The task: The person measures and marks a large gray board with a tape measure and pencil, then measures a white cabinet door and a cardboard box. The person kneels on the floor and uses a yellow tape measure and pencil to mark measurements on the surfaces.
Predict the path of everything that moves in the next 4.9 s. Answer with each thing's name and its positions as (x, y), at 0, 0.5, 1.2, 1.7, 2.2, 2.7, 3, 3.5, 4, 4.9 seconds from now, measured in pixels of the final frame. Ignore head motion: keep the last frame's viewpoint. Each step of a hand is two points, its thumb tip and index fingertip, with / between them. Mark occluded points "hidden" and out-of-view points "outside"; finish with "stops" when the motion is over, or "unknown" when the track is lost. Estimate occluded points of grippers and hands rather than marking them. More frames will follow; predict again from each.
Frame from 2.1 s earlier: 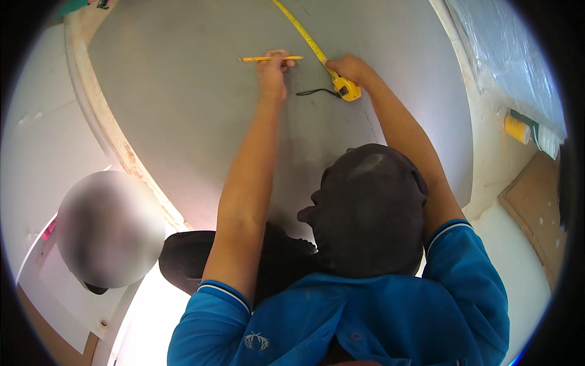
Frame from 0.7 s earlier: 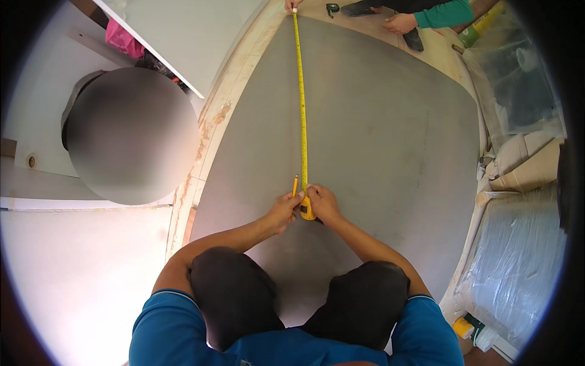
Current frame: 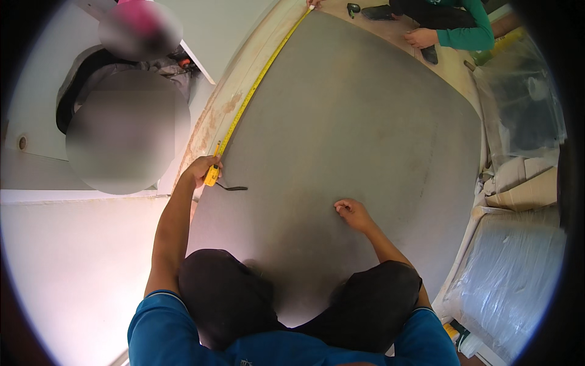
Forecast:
yellow pencil: (218, 151) hidden hidden (198, 162) (200, 138) (208, 134) (212, 135) (212, 135) (212, 136) (206, 135)
left hand: (219, 157)/(220, 166) (221, 162)/(220, 169) (225, 165)/(222, 172) (202, 160)/(197, 170) (215, 136)/(216, 136) (224, 139)/(223, 139) (225, 140)/(225, 140) (225, 140)/(225, 141) (226, 140)/(226, 141) (219, 138)/(220, 138)
right hand: (337, 207)/(336, 206) (339, 206)/(340, 204) (230, 173)/(221, 155) (220, 179)/(223, 157) stops

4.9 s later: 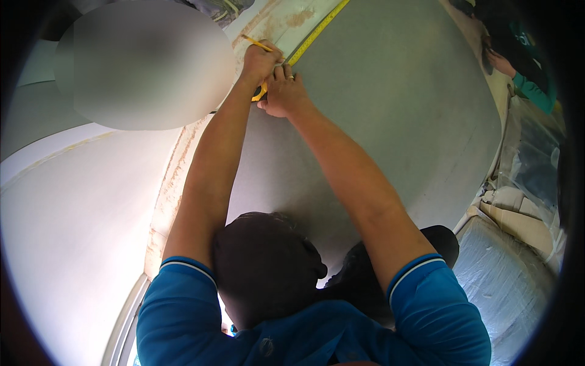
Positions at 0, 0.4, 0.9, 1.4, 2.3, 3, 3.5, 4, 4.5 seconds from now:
yellow tape measure: (260, 91) (259, 87) (261, 93) (275, 126) (434, 217) (425, 248) (430, 240) (428, 239) (428, 236)
yellow pencil: (260, 44) (264, 62) (275, 76) (292, 100) (322, 116) (257, 44) (270, 43) (270, 43) (269, 35)
left hand: (277, 52)/(278, 52) (257, 72)/(257, 65) (263, 89)/(260, 82) (288, 112)/(278, 115) (323, 127)/(318, 129) (265, 60)/(262, 60) (275, 52)/(272, 52) (274, 55)/(270, 56) (265, 45)/(264, 47)
right hand: (261, 102)/(272, 75) (266, 103)/(273, 78) (272, 104)/(270, 81) (293, 107)/(290, 106) (435, 196)/(431, 201) (419, 234)/(418, 239) (423, 223)/(423, 229) (422, 224)/(421, 229) (423, 217)/(422, 223)

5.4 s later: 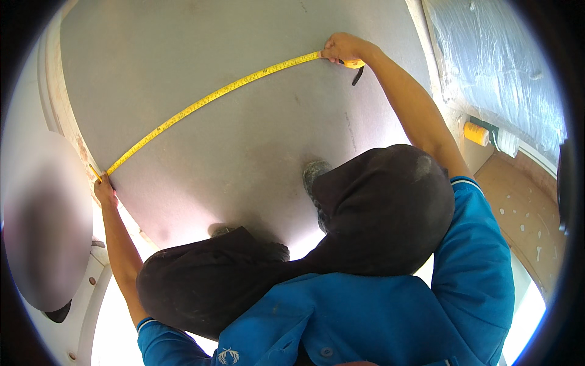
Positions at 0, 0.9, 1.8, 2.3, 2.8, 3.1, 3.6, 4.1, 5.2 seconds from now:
yellow tape measure: (353, 62) (348, 56) (346, 62) (347, 59) (347, 60) (346, 59) (339, 68) (344, 57) (354, 57)
yellow pencil: (95, 173) (94, 177) (95, 175) (96, 174) (97, 175) (96, 175) (102, 182) (107, 171) (128, 156)
left hand: (104, 171)/(107, 176) (105, 171)/(108, 177) (104, 171)/(106, 175) (104, 170)/(106, 174) (104, 171)/(106, 175) (104, 171)/(107, 174) (107, 176)/(108, 179) (112, 172)/(114, 176) (132, 165)/(120, 163)
right hand: (321, 56)/(337, 61) (317, 55)/(335, 58) (311, 53)/(331, 54) (310, 52)/(332, 53) (310, 53)/(331, 53) (311, 52)/(332, 53) (308, 57)/(326, 56) (311, 50)/(329, 50) (316, 49)/(336, 52)

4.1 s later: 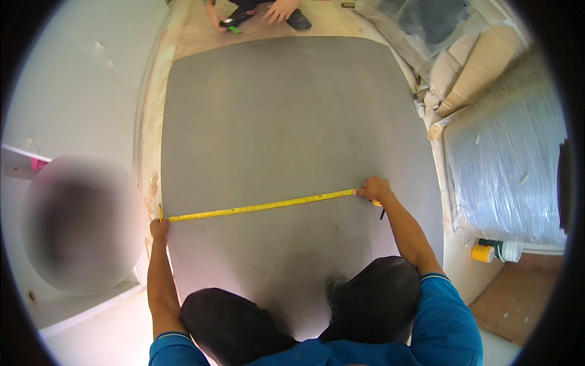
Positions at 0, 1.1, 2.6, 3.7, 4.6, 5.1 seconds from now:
yellow tape measure: (378, 200) (384, 201) (376, 201) (376, 201) (360, 208) (474, 301)
yellow pencil: (161, 213) (191, 216) (192, 232) (193, 231) (178, 259) (123, 295)
left hand: (165, 217)/(165, 221) (192, 225)/(181, 216) (195, 236)/(185, 228) (196, 235)/(185, 229) (185, 266)/(184, 264) outside
right hand: (355, 192)/(368, 193) (359, 191)/(373, 196) (355, 196)/(366, 197) (355, 195)/(367, 198) (329, 205)/(346, 209) (434, 290)/(451, 299)

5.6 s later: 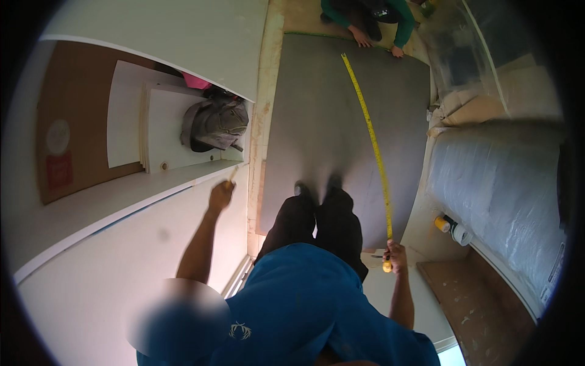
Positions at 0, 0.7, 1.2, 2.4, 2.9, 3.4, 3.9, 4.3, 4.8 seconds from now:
yellow tape measure: (388, 264) (389, 246) (452, 114) outside hidden hidden hidden hidden hidden
yellow pencil: (232, 176) (198, 71) (243, 28) outside outside outside outside outside hidden
left hand: (236, 184)/(232, 190) (197, 77)/(194, 79) (241, 32)/(238, 32) outside outside outside outside outside outside
right hand: (391, 241)/(389, 250) (395, 223)/(391, 230) (447, 77)/(448, 101) outside unknown

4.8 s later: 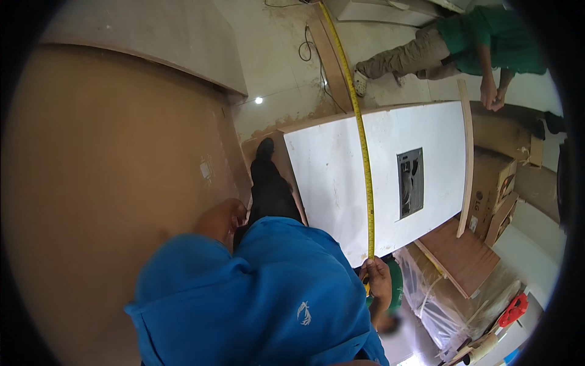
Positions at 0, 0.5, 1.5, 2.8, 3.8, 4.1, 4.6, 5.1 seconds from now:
yellow tape measure: (368, 287) (362, 287) (344, 121) (326, 39) outside outside outside outside
yellow pencil: hidden hidden (221, 83) hidden outside outside outside outside
left hand: (243, 219)/(242, 225) (225, 192)/(223, 199) (216, 89)/(211, 94) (285, 5)/(275, 6) outside outside outside outside
right hand: (369, 261)/(363, 271) (366, 264)/(361, 272) (337, 99)/(336, 109) (323, 34)/(323, 37) outside outside outside outside

